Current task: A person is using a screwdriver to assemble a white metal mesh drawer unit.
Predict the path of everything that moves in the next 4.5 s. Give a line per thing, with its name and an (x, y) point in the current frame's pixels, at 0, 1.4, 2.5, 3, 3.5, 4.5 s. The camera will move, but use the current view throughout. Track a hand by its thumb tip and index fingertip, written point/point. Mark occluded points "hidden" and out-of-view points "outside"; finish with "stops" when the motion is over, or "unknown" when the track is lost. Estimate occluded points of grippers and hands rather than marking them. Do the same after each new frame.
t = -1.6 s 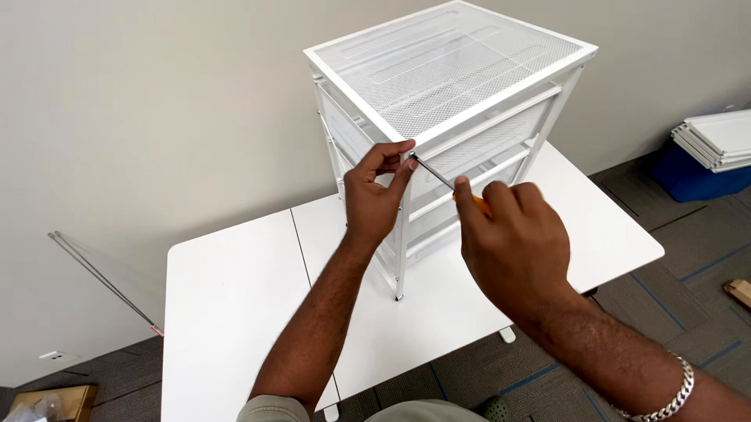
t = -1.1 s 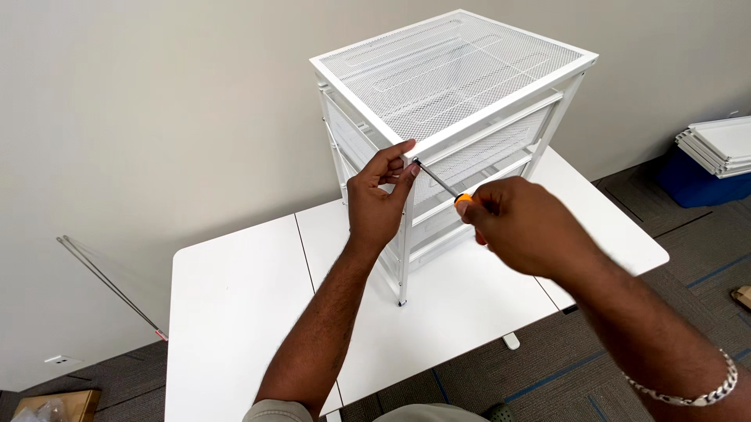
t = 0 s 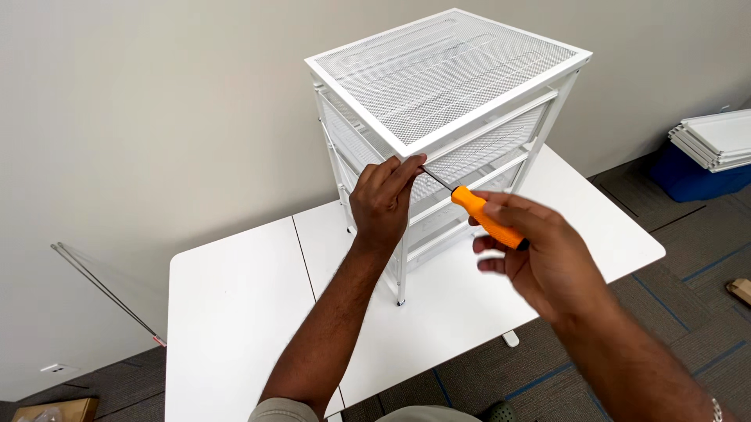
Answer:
orange-handled screwdriver: (467, 199) (469, 205) (464, 206) (453, 208) (455, 214) (459, 208)
right hand: (491, 209)/(471, 199) (492, 201)/(468, 221) (500, 203)/(469, 215) (473, 247)/(450, 225) (492, 217)/(441, 227) (491, 203)/(459, 221)

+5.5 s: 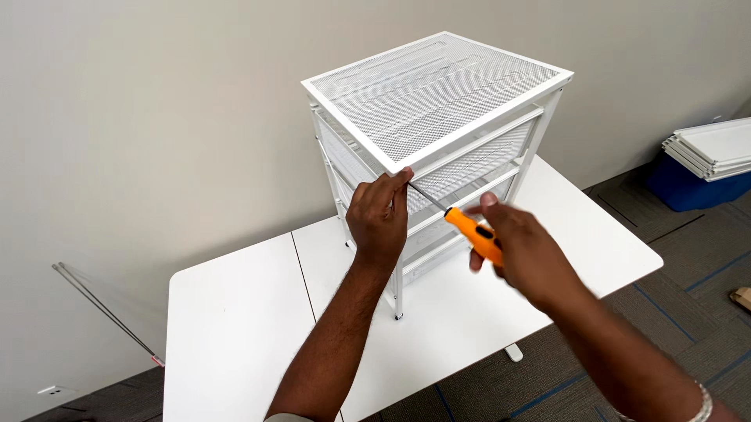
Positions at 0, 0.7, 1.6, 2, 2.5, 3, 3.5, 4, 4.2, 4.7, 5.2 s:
orange-handled screwdriver: (459, 219) (444, 218) (456, 217) (440, 219) (454, 218) (445, 217) (458, 214) (452, 223) (455, 221) (444, 225) (451, 220)
right hand: (487, 195)/(459, 219) (458, 249)/(451, 214) (479, 218)/(463, 232) (455, 249)/(442, 218) (481, 219)/(473, 253) (450, 238)/(458, 216) (461, 227)/(473, 202) (477, 232)/(452, 239) (471, 222)/(457, 245) (469, 254)/(452, 226) (483, 221)/(453, 217)

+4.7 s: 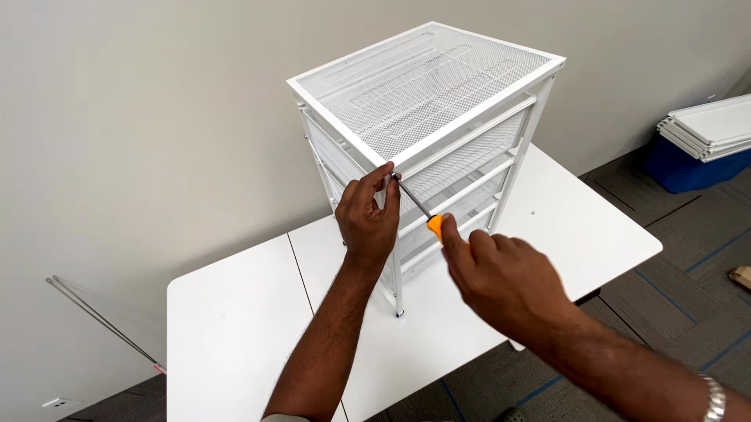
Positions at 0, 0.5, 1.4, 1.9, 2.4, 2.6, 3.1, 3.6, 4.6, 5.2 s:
orange-handled screwdriver: (437, 224) (443, 219) (446, 209) (444, 219) (447, 212) (448, 216) (459, 225) (492, 247) (602, 180) (645, 162)
small metal screw: (394, 177) (394, 175) (393, 176) (393, 175) (393, 174) (394, 175) (394, 178) (392, 177) (583, 187) (613, 157)
left hand: (391, 180)/(391, 166) (392, 177)/(390, 166) (392, 176)/(390, 166) (392, 176)/(390, 167) (391, 175)/(390, 166) (391, 177)/(389, 165) (390, 178)/(396, 168) (390, 176)/(387, 177) (573, 194)/(577, 185) (608, 171)/(615, 153)
right hand: (463, 253)/(445, 224) (476, 219)/(446, 215) (451, 218)/(471, 197) (449, 238)/(461, 222) (452, 222)/(474, 230) (451, 234)/(472, 219) (460, 237)/(475, 234) (493, 253)/(500, 269) (573, 198)/(589, 198) (607, 169)/(626, 170)

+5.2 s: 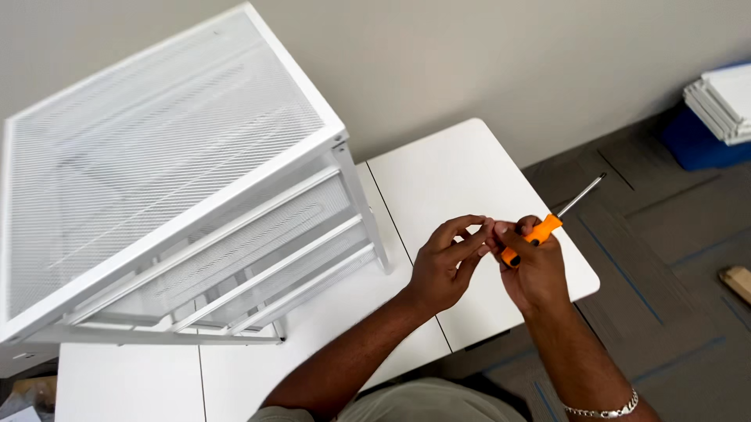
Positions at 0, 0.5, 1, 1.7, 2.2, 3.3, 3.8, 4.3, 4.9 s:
orange-handled screwdriver: (548, 226) (499, 210) (466, 218) (465, 179) (331, 14) (354, 183) (361, 175) (217, 83) (319, 92)
white mesh drawer unit: (205, 205) (205, 205) (205, 205) (205, 205) (248, 181) (187, 240) (147, 249) (167, 259) (164, 244)
small metal screw: (489, 227) (469, 226) (460, 225) (469, 225) stops
left hand: (481, 244)/(492, 223) (427, 209)/(425, 209) (384, 233)/(385, 238) (228, 309)/(173, 354) (214, 321)/(188, 320) (109, 235)/(96, 220) (52, 309)/(50, 302) (123, 401)/(148, 380) (15, 333)/(61, 324)
right hand: (499, 227)/(521, 234) (486, 221)/(494, 217) (464, 225)/(465, 220) (451, 174)/(451, 189) (301, 33)/(295, 21) (320, 181)/(321, 171) (335, 166)/(333, 144) (210, 94)/(220, 91) (295, 87)/(289, 80)

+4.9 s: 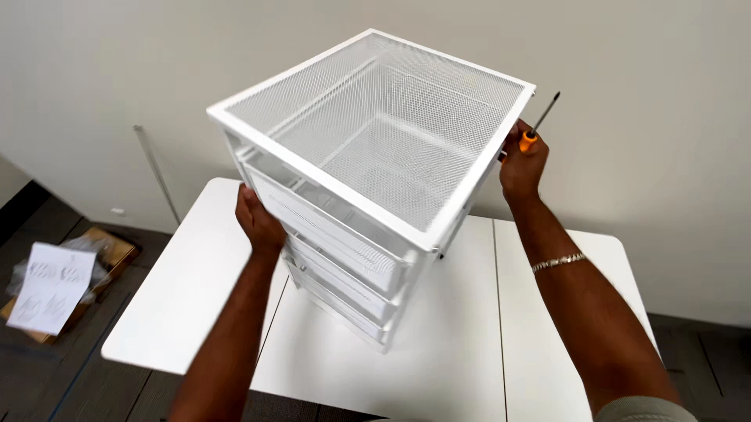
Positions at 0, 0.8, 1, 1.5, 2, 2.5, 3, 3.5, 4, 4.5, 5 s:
orange-handled screwdriver: (528, 141) (606, 258) (636, 297) (668, 337) (689, 316) (688, 284) (693, 277) (678, 261) (693, 272) (690, 261) (704, 263)
white mesh drawer unit: (370, 188) (447, 189) (441, 183) stops
small metal screw: hidden (641, 204) (641, 204) (641, 204) (641, 204) (654, 206) (660, 204) (647, 201) (650, 198) stops
left hand: (242, 191)/(262, 203) (332, 116)/(335, 120) (327, 114)/(328, 114) (430, 286)/(412, 270) (613, 253)/(576, 191) (615, 188)/(624, 204) (619, 189)/(626, 207) (654, 201)/(638, 198) (666, 206)/(637, 187) (651, 191)/(638, 188) (645, 183)/(634, 185)
right hand: (511, 127)/(508, 121) (591, 238)/(595, 232) (618, 272)/(598, 288) (666, 345)/(653, 336) (693, 331)/(691, 314) (700, 301)/(689, 283) (720, 278)/(662, 283) (675, 277)/(699, 258) outside/(674, 281) (701, 283)/(686, 258) (703, 271)/(723, 295)

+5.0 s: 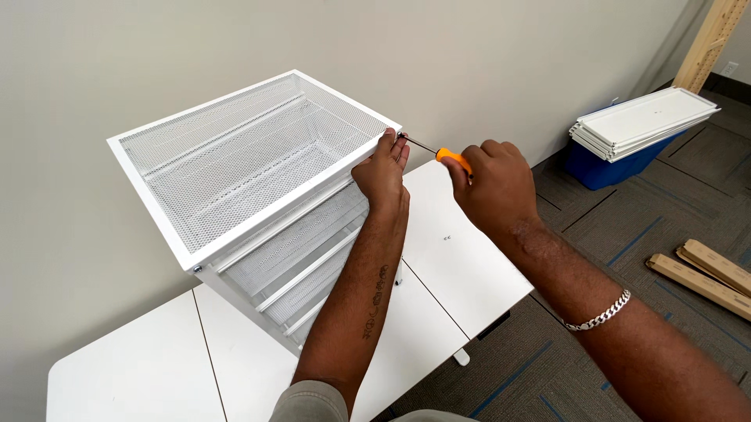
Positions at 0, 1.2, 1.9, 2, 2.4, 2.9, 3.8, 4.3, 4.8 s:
right hand: (448, 161)/(467, 167) (447, 179)/(450, 162) (454, 162)/(463, 169) (449, 174)/(461, 166) (441, 166)/(459, 172) (475, 137)/(457, 165) (464, 152)/(465, 181) (446, 166)/(459, 158) (446, 172)/(458, 174)

